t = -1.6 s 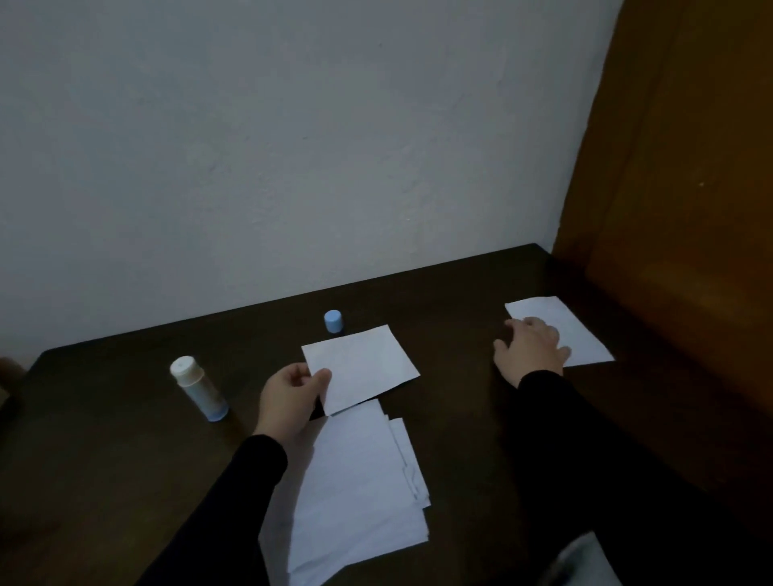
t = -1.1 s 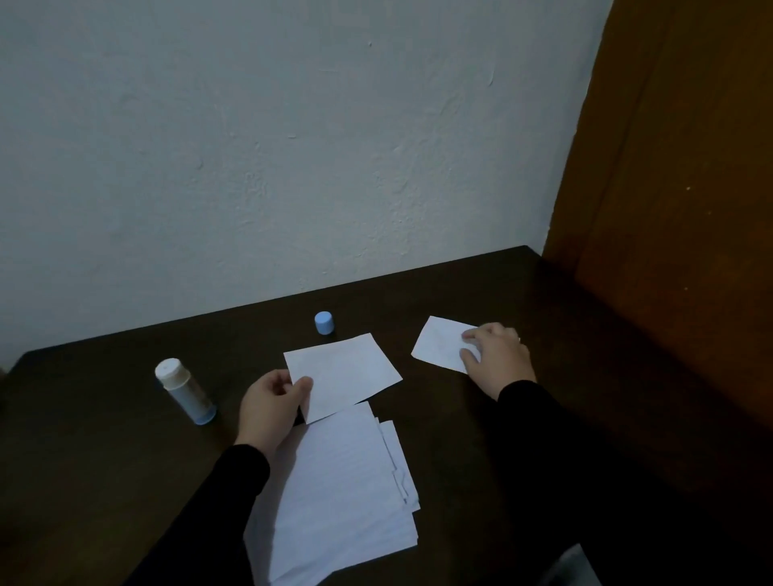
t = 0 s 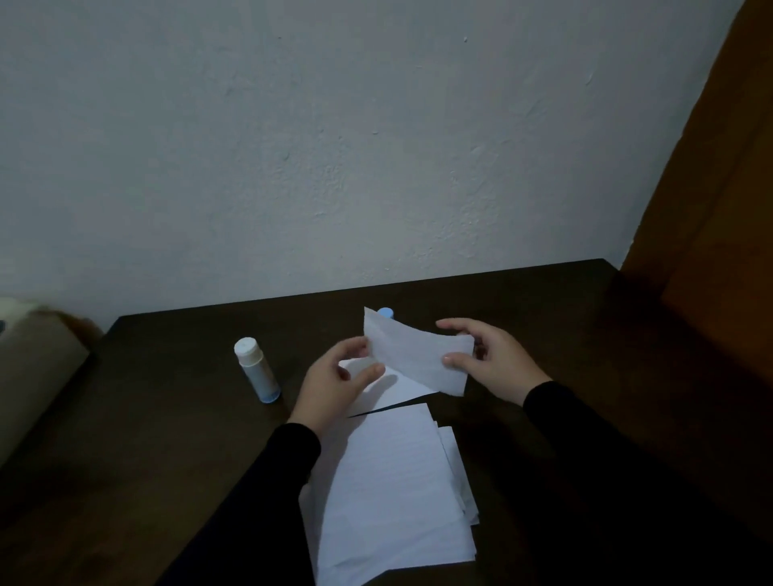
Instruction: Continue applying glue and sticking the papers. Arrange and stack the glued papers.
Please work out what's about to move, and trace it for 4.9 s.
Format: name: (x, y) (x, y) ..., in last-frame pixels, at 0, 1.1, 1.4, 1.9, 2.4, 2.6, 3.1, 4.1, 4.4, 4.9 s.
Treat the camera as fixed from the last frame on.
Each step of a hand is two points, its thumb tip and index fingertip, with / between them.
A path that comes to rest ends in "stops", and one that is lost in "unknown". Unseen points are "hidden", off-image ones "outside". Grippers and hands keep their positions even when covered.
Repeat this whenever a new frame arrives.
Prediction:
small white paper sheet: (417, 354) (382, 377) (383, 378) (378, 377) (378, 377) (379, 378) (372, 352) hidden hidden hidden
stack of white papers: (389, 493) (389, 493) (389, 493) (389, 493) (389, 493) (389, 493) (389, 493) (388, 506) (387, 518) (388, 521)
left hand: (384, 364)/(368, 329) (354, 383)/(339, 387) (368, 365)/(353, 335) (359, 385)/(346, 356) (349, 389)/(342, 370) (356, 388)/(336, 365) (346, 356)/(315, 316) (391, 504)/(353, 428) (390, 520)/(349, 444) (391, 504)/(362, 482)
right hand: (443, 358)/(435, 322) (420, 360)/(426, 353) (395, 361)/(395, 340) (379, 382)/(391, 345) (398, 377)/(410, 347) (397, 371)/(408, 332) (395, 342)/(385, 313) (423, 484)/(446, 425) (425, 492)/(446, 430) (424, 494)/(447, 430)

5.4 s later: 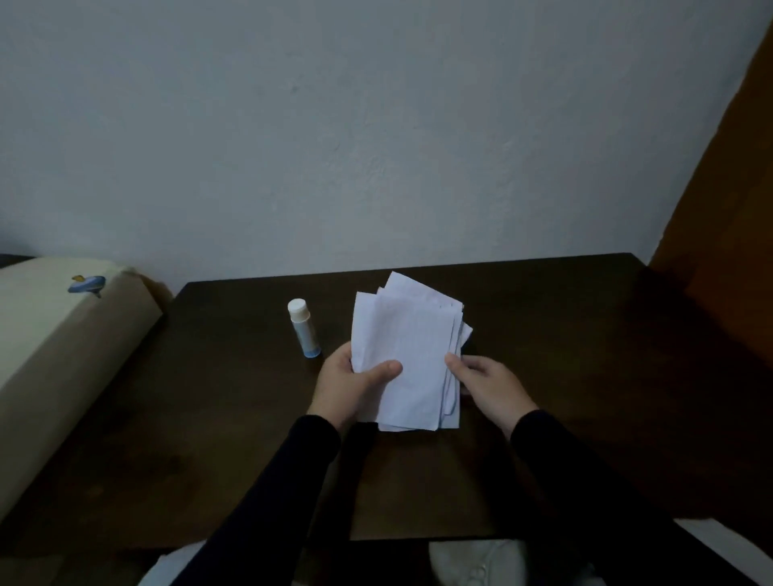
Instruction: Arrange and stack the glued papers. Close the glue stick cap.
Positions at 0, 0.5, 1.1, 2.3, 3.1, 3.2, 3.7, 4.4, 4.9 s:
white glue stick: (304, 329) (304, 329) (304, 329) (332, 322) (408, 332) (420, 343) (430, 354) (440, 344) (440, 344)
stack of white papers: (409, 355) (419, 342) (426, 355) (446, 343) stops
left hand: (405, 360)/(386, 341) (412, 356)/(389, 320) (409, 357)/(400, 336) (346, 328)/(329, 321) (419, 348)/(415, 332) (429, 363)/(426, 340) (420, 386)/(405, 373) (422, 366)/(422, 382) (416, 368)/(419, 376)
right hand: (444, 351)/(453, 356) (449, 339)/(453, 322) (446, 344)/(460, 319) (459, 330)/(470, 320) (417, 335)/(423, 327) (420, 346)/(424, 337) (426, 347)/(426, 344) (438, 334)/(435, 331) (441, 335)/(438, 332)

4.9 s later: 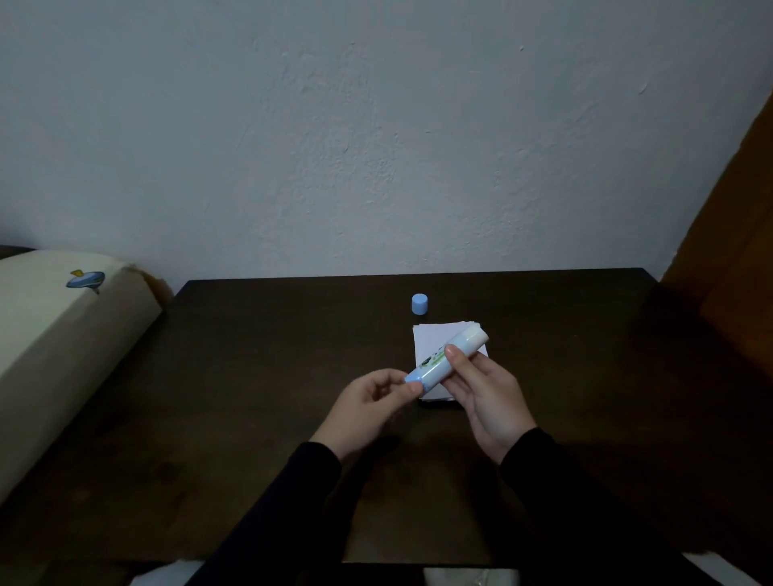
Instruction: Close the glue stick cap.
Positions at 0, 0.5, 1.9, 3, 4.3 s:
white glue stick: (446, 360) (446, 362) (447, 362) (450, 364) (358, 313)
left hand: (420, 385)/(422, 392) (422, 384)/(422, 393) (424, 383)/(423, 385) (414, 372)/(417, 398) (351, 318)/(365, 330)
right hand: (448, 351)/(444, 347) (447, 352)/(444, 348) (448, 351)/(444, 345) (447, 351)/(442, 347) (411, 311)/(411, 301)

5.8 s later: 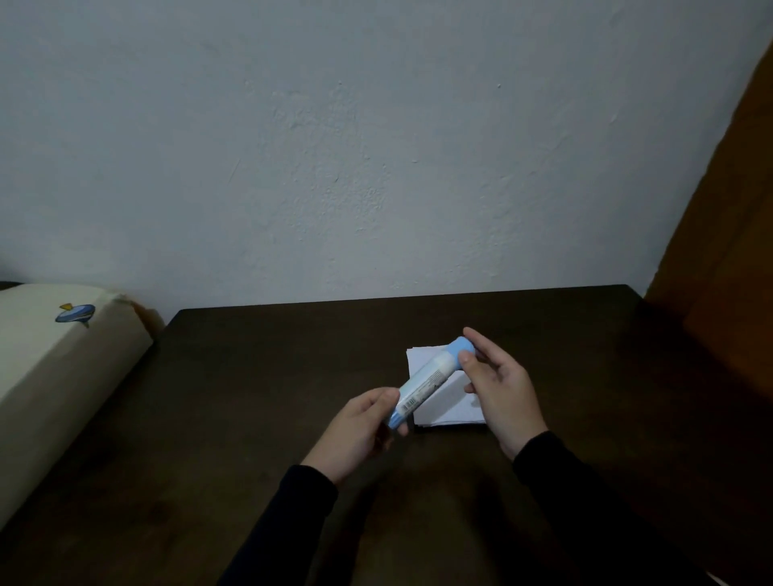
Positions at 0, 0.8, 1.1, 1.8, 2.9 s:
white glue stick: (422, 388) (420, 394) (408, 395) (394, 415) (385, 378)
blue glue stick cap: (460, 352) (438, 373) (431, 372) (424, 396) (385, 347)
left hand: (397, 386)/(417, 399) (411, 394)/(423, 403) (401, 388)/(414, 400) (391, 399)/(403, 418) (392, 385)/(385, 367)
right hand: (463, 349)/(465, 324) (437, 376)/(437, 357) (438, 371)/(429, 350) (430, 389)/(418, 382) (454, 381)/(464, 359)

